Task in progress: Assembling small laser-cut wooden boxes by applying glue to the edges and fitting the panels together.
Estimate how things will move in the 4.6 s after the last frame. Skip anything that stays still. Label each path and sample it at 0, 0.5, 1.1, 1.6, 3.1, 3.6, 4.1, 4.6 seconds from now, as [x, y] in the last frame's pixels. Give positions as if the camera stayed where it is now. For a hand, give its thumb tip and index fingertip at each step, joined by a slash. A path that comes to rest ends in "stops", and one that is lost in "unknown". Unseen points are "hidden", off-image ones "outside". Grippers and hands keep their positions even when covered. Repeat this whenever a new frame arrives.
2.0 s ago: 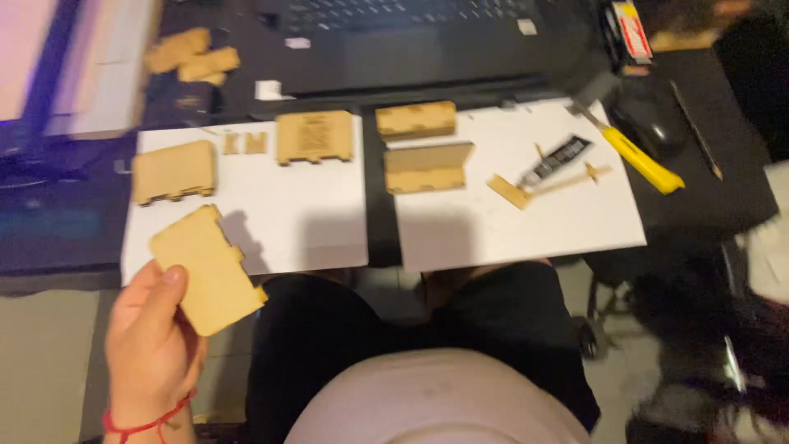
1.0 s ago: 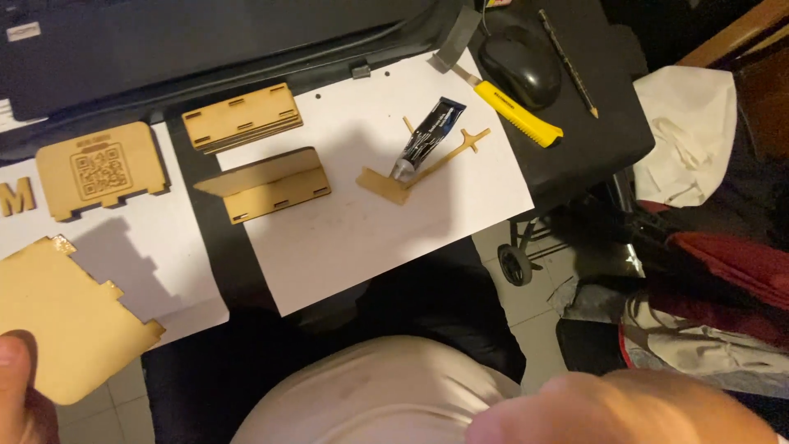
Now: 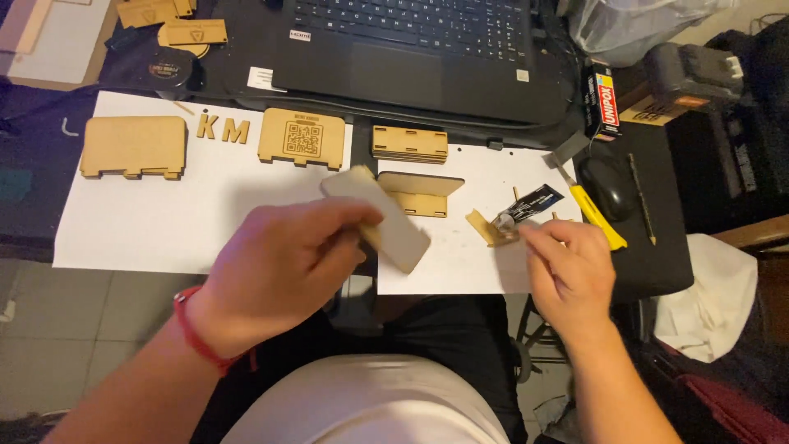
tabbed wooden panel engraved KM 656: [376, 220] [439, 205] [422, 199] stops
left hand: [347, 236]/[377, 219] [431, 190]/[426, 210] [401, 192]/[377, 197] [396, 193]/[370, 200] [399, 195]/[367, 198] [390, 199]/[394, 190] stops
right hand: [534, 241]/[520, 230] [467, 202]/[476, 197] [460, 196]/[460, 192] [453, 199]/[457, 195] [449, 202]/[462, 200] [456, 206]/[455, 195] stops

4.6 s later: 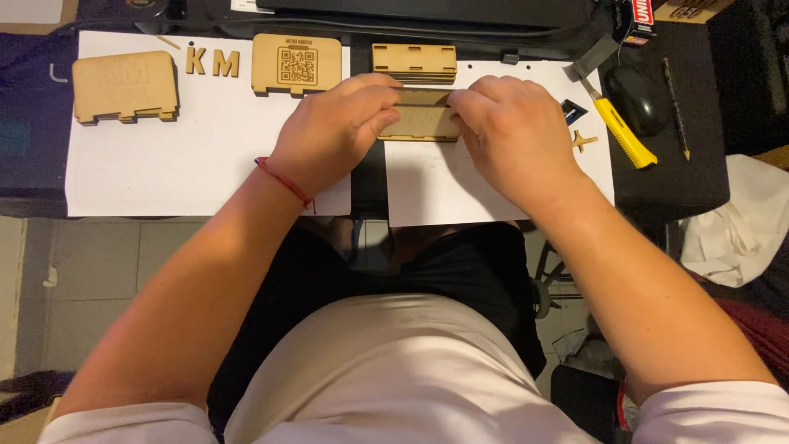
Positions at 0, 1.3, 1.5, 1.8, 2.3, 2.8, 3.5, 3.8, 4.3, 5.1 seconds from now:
tabbed wooden panel engraved KM 656: [422, 121] [427, 126] [423, 123] [426, 124] [423, 125] [429, 125] [373, 60] [382, 96] [454, 263] hidden
slotted wooden base with upright panel: [423, 100] [423, 100] [423, 100] [423, 100] [423, 100] [440, 102] [403, 37] [403, 111] [460, 278] hidden
left hand: [391, 116]/[398, 105] [385, 113]/[382, 124] [387, 111]/[377, 122] [401, 113]/[379, 119] [400, 113]/[381, 119] [403, 114]/[390, 117] [333, 68]/[338, 61] [323, 99]/[335, 84] [404, 219]/[416, 212] unknown
right hand: [463, 114]/[462, 109] [479, 128]/[471, 131] [478, 126]/[471, 134] [485, 130]/[479, 138] [486, 126]/[471, 134] [407, 189]/[415, 170] [410, 191]/[410, 166] [417, 190]/[414, 157] [453, 316]/[509, 196] unknown

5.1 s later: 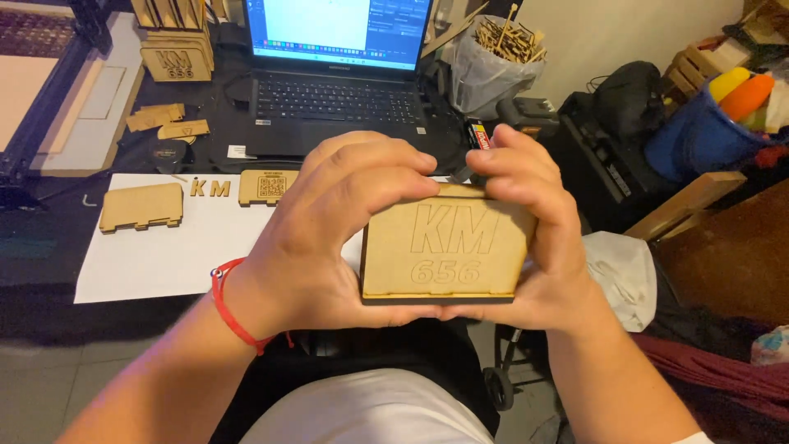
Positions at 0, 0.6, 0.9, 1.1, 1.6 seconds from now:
tabbed wooden panel engraved KM 656: [446, 247] [444, 270] [444, 276] [448, 279] [447, 284]
slotted wooden base with upright panel: [440, 296] [437, 327] [438, 334] [440, 338] [439, 341]
left hand: [449, 313]/[428, 191] [440, 340]/[419, 207] [444, 347]/[421, 217] stops
right hand: [445, 313]/[498, 193] [449, 333]/[492, 223] [449, 336]/[491, 226] [453, 338]/[498, 233] [453, 341]/[502, 237]

